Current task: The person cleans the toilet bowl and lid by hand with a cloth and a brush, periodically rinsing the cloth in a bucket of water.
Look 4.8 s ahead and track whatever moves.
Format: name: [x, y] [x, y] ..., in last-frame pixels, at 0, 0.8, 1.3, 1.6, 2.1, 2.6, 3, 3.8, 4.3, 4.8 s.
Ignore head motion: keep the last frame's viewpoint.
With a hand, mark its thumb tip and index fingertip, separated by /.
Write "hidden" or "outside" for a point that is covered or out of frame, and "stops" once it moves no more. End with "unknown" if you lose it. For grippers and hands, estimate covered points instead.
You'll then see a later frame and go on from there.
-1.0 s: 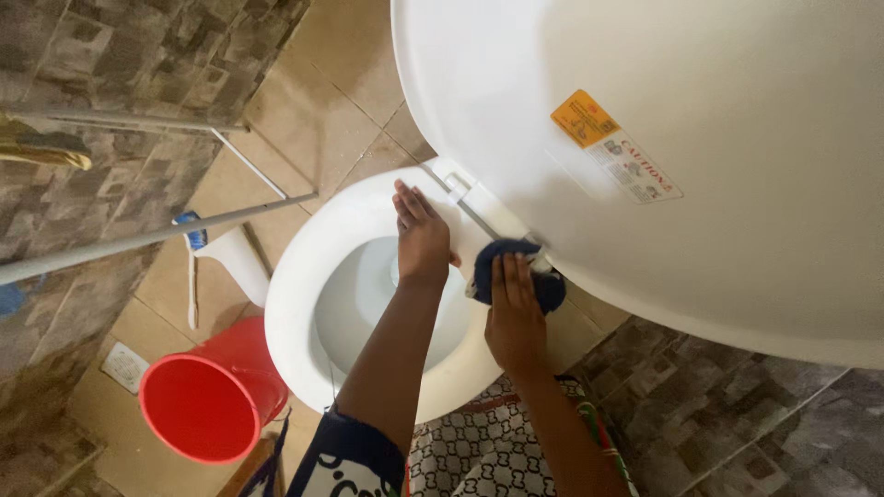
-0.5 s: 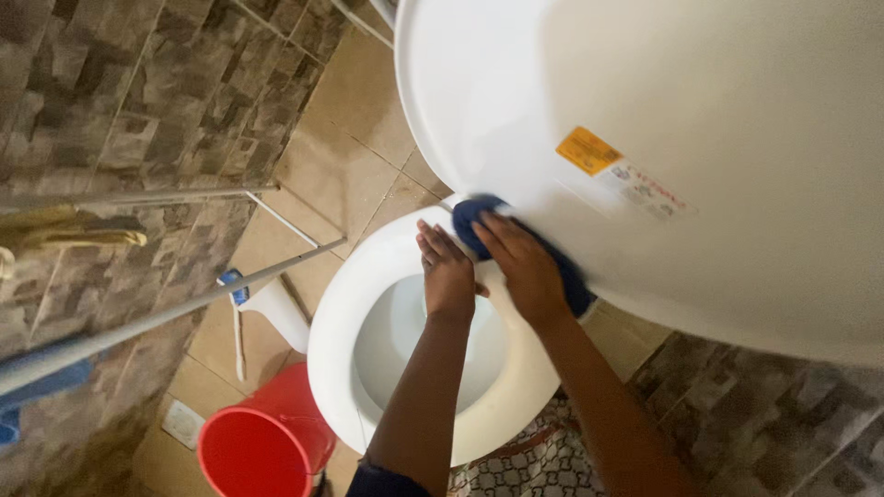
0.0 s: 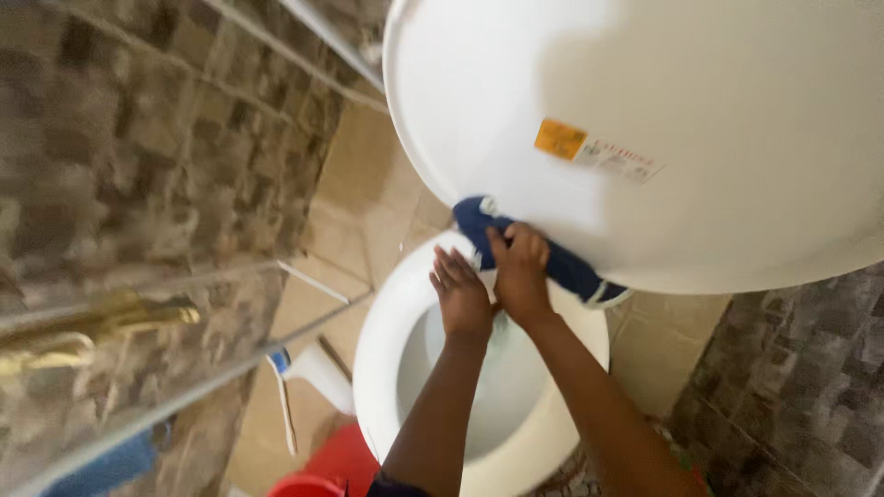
dark blue cloth: [536, 253] [508, 140] [558, 101] [794, 86] [548, 68] [687, 176] [542, 15] [589, 232] [565, 248] [538, 212]
left hand: [505, 301]/[449, 249] [366, 12]/[414, 17] outside outside/[444, 1] outside/[430, 4] outside outside [478, 134]/[410, 116] [580, 292]/[618, 284] [552, 291]/[528, 281]
right hand: [508, 258]/[495, 228] [460, 151]/[455, 139] [510, 131]/[491, 111] [775, 100]/[786, 63] [533, 86]/[539, 58] [656, 197]/[644, 181] [497, 42]/[492, 1] [598, 273]/[585, 245] [566, 270]/[547, 248] [520, 223]/[496, 199]

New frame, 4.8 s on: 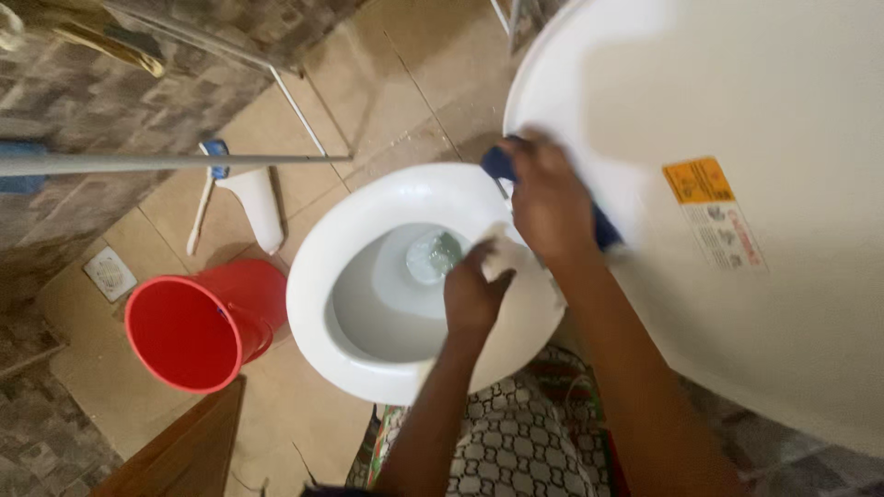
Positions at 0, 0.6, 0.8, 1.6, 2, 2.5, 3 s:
dark blue cloth: [552, 193] [532, 229] [548, 257] [547, 266] [506, 179] [513, 193] [539, 270]
left hand: [516, 272]/[498, 250] [493, 248]/[481, 187] [501, 267]/[476, 180] [499, 261]/[474, 174] [485, 226]/[478, 183] [530, 256]/[507, 202] [540, 286]/[547, 276]
right hand: [528, 194]/[520, 157] [515, 238]/[502, 195] [549, 282]/[529, 232] [553, 295]/[542, 246] [512, 191]/[507, 167] [550, 202]/[521, 204] [530, 247]/[542, 271]

